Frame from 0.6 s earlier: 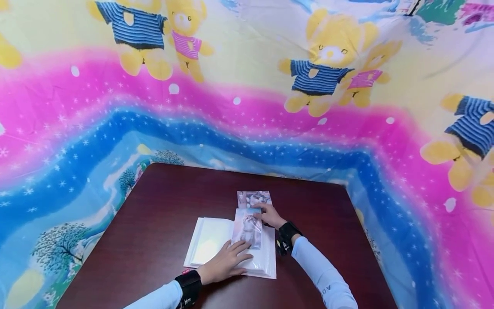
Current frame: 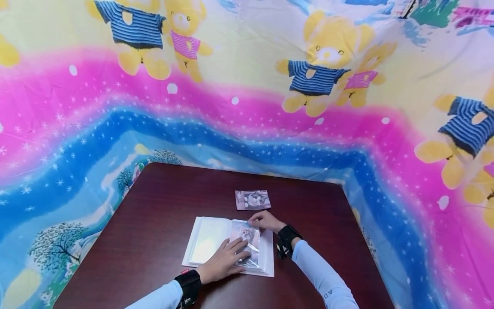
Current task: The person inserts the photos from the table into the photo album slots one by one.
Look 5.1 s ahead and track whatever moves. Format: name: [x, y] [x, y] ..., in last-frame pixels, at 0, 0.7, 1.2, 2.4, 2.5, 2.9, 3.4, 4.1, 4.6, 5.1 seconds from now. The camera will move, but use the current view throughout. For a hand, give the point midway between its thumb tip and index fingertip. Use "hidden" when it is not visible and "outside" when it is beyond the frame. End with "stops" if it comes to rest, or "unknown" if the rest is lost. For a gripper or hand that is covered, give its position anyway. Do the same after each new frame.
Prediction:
pink photo of a gray-and-white cat: [253, 200] [253, 200] [253, 200] [252, 196] [254, 194] [247, 213] [247, 231] [251, 206] [250, 199] [247, 199]
left hand: [247, 263] [215, 216] [215, 232] [240, 248] [237, 244] [228, 221] [233, 231] [233, 223] [245, 239] [244, 240]
right hand: [250, 223] [219, 232] [250, 228] [269, 200] [271, 198] [266, 203] [261, 212] [260, 215] [258, 208] [254, 208]

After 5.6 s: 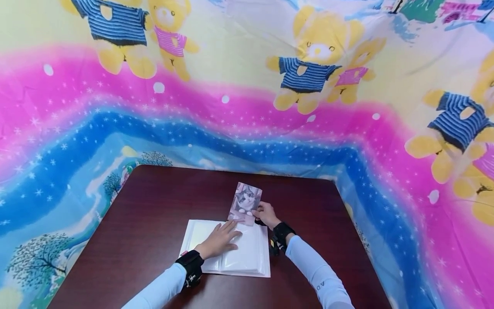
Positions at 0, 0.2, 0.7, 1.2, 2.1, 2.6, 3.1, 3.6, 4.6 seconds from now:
pink photo of a gray-and-white cat: [245, 203] [245, 204] [245, 203] [245, 205] [246, 206] [241, 206] [239, 225] [239, 237] [242, 241]
left hand: [239, 242] [239, 241] [240, 240] [240, 240] [241, 239] [243, 245] [242, 265] [242, 263] [186, 236]
right hand: [254, 212] [253, 212] [253, 209] [253, 214] [253, 214] [253, 196] [247, 205] [248, 216] [254, 235]

